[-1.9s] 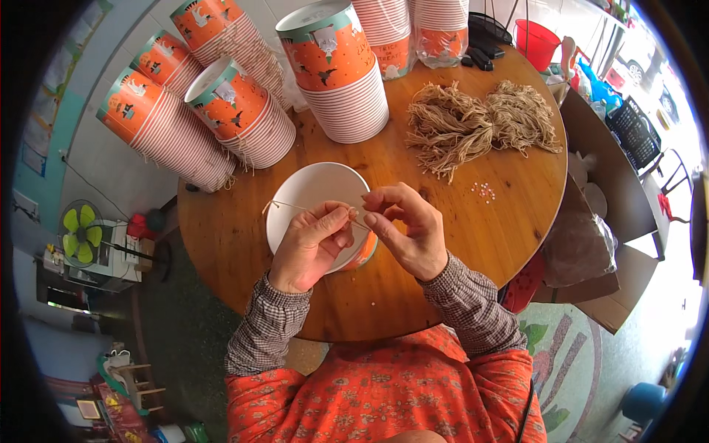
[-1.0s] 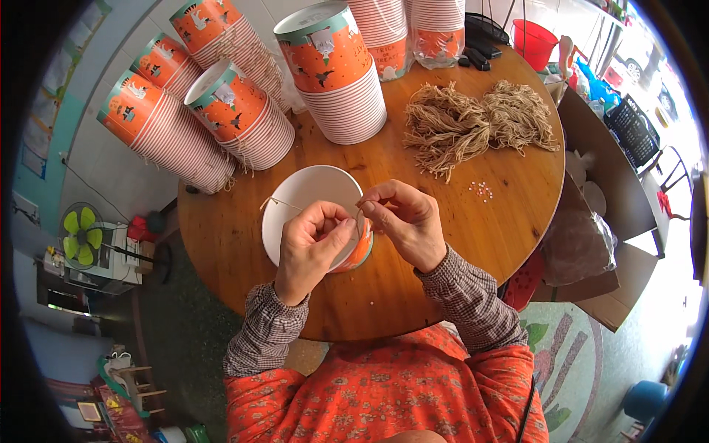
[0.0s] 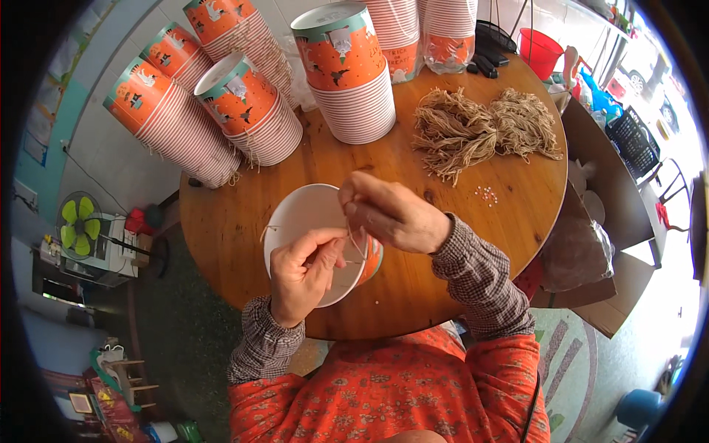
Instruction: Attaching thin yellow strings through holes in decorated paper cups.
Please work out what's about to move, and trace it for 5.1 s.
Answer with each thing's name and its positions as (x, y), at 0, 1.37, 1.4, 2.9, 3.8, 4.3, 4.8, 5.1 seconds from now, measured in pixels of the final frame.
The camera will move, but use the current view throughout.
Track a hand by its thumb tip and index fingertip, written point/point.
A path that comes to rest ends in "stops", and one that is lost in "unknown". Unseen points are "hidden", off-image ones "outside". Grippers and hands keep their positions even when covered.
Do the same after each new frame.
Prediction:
orange decorated paper cup: (319, 240) (336, 224) (336, 224) (285, 136) (226, 79) (233, 90) stops
left hand: (339, 244)/(344, 238) (358, 257)/(353, 254) (360, 260)/(353, 258) (237, 174)/(233, 172) (212, 129)/(207, 132) (219, 73)/(202, 66) (242, 113)/(210, 101) (325, 195)/(310, 176)
right hand: (352, 209)/(352, 210) (370, 225)/(361, 211) (374, 213)/(367, 201) (377, 243)/(372, 238) (376, 246)/(372, 240) (375, 248)/(372, 242) (377, 240)/(374, 234) (385, 222)/(385, 219)

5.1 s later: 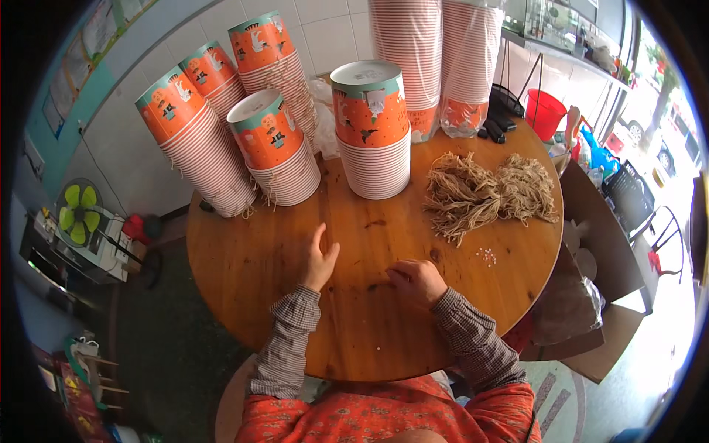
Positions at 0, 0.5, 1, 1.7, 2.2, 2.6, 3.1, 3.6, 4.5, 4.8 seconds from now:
orange decorated paper cup: (370, 104) (370, 104) (370, 104) (370, 104) (364, 106) (363, 104) (379, 33) (351, 220) (321, 204) (321, 204)
left hand: (336, 243)/(324, 223) (353, 250)/(349, 238) (371, 263)/(370, 253) (356, 244)/(354, 237) (356, 245)/(354, 239) (359, 245)/(356, 239) (355, 243)/(347, 224) (341, 268)/(325, 234) (382, 271)/(388, 263) (360, 256)/(361, 250)
right hand: (392, 275)/(392, 273) (412, 250)/(412, 249) (434, 242)/(434, 240) (423, 241)/(423, 242) (374, 91)/(374, 76) (369, 81)/(371, 78) (458, 55)/(456, 49) (395, 231)/(389, 235) (439, 202)/(443, 201) (406, 218)/(405, 215)

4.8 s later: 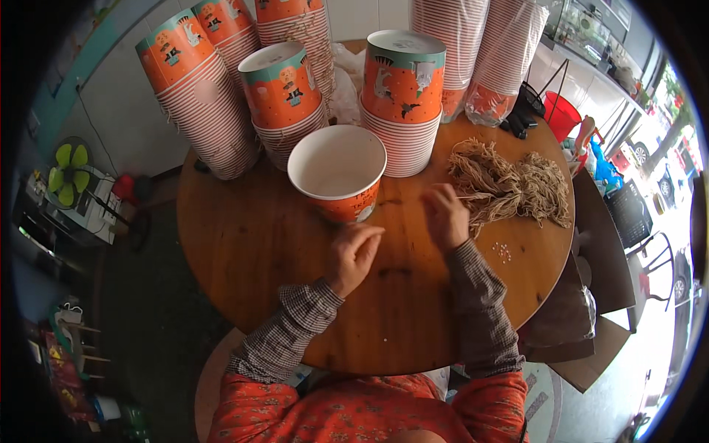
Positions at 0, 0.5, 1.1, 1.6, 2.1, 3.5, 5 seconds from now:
orange decorated paper cup: (338, 173) (338, 173) (338, 173) (338, 173) (338, 173) (365, 187) (370, 200)
thin yellow string: (463, 198) (429, 225) (425, 219) (434, 222) (435, 223) (404, 209) (439, 215)
left hand: (374, 236)/(375, 229) (344, 230)/(352, 250) (359, 236)/(357, 236) (365, 238)/(365, 233) (364, 235)/(362, 231) (346, 227)/(342, 218) (377, 246)/(363, 208)
right hand: (427, 200)/(426, 197) (374, 243)/(375, 238) (373, 243)/(379, 233) (382, 237)/(385, 237) (382, 240)/(386, 238) (416, 211)/(413, 211) (380, 245)/(385, 236)

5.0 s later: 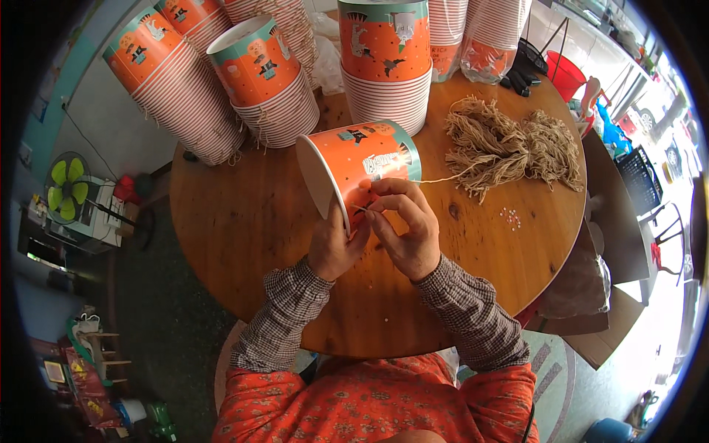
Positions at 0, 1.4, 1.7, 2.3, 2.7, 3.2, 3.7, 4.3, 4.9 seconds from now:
orange decorated paper cup: (357, 169) (355, 170) (357, 171) (353, 175) (334, 180) (325, 178) (310, 178) (346, 166) (281, 173)
thin yellow string: (434, 181) (433, 176) (435, 175) (432, 180) (426, 182) (426, 182) (417, 187) (428, 190) (405, 203)
left hand: (369, 219)/(350, 179) (369, 222)/(353, 183) (370, 223)/(357, 185) (352, 224)/(362, 211) (342, 218)/(349, 207) (345, 213)/(351, 206) (335, 206)/(336, 199) (310, 192)/(316, 191) (332, 174)/(334, 171)
right hand: (370, 218)/(375, 208) (369, 224)/(373, 214) (371, 224)/(374, 215) (373, 219)/(375, 210) (362, 223)/(368, 216) (362, 218)/(368, 212) (350, 226)/(355, 209) (356, 225)/(356, 211) (348, 244)/(344, 234)

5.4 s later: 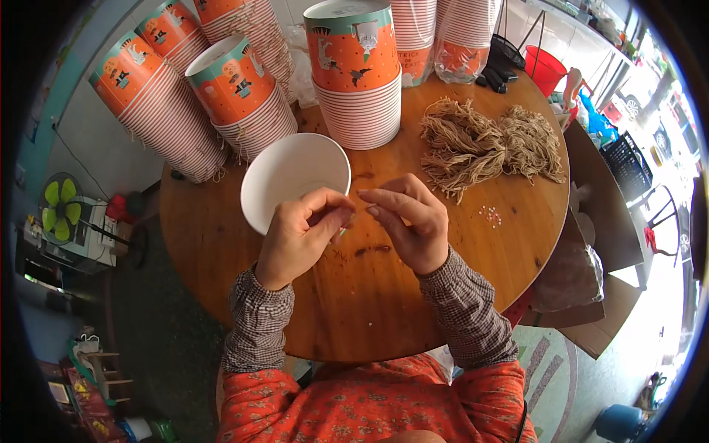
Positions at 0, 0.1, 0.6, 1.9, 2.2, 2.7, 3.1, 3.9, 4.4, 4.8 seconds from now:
orange decorated paper cup: (295, 183) (301, 186) (323, 182) stops
thin yellow string: (350, 221) (364, 212) (380, 208) (383, 223) (398, 228) (382, 223) (373, 198) (377, 205) (374, 207) (390, 217)
left hand: (343, 206)/(347, 207) (354, 220)/(358, 223) (360, 176)/(367, 182) (364, 184)/(366, 191) (379, 200)/(382, 204) (364, 185)/(368, 189) (363, 186)/(363, 185) (361, 188)/(369, 194) (361, 182)/(369, 190) (364, 189)/(369, 191)
right hand: (369, 211)/(364, 193) (370, 206)/(366, 189) (392, 187)/(394, 167) (384, 204)/(385, 193) (379, 200)/(382, 192) (375, 196)/(375, 193) (378, 200)/(381, 195) (375, 199)/(376, 193) (379, 198)/(383, 185) (392, 185)/(393, 180)

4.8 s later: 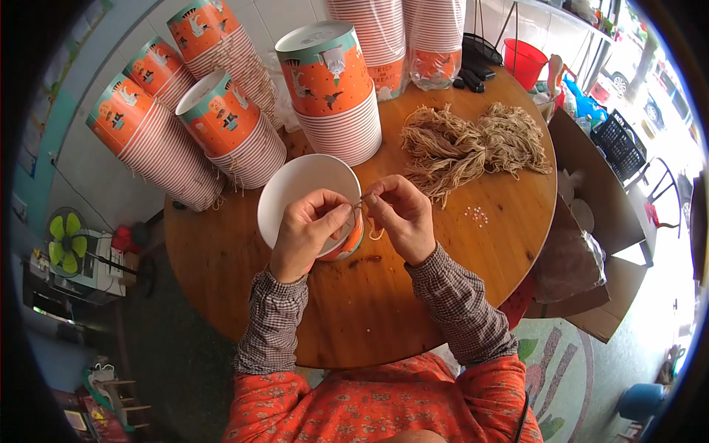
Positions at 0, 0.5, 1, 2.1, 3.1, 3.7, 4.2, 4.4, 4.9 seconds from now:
orange decorated paper cup: (310, 204) (309, 204) (307, 205) (317, 204) (321, 178) stops
thin yellow string: (371, 228) (374, 229) (379, 227) (397, 200) (383, 174) (389, 178) (375, 211) (367, 204) (370, 193)
left hand: (345, 206)/(350, 207) (348, 204)/(352, 205) (354, 207)/(355, 206) (358, 234)/(356, 233) (373, 227)/(377, 211) (368, 231)/(378, 229) (348, 233)/(354, 235) (339, 228)/(345, 228) (318, 219)/(334, 226)
right hand: (370, 199)/(370, 194) (372, 196)/(372, 196) (382, 187)/(381, 188) (444, 168)/(441, 173) (428, 168)/(421, 161) (412, 175)/(405, 170) (391, 183)/(384, 181) (380, 196)/(373, 191) (356, 226)/(353, 226)

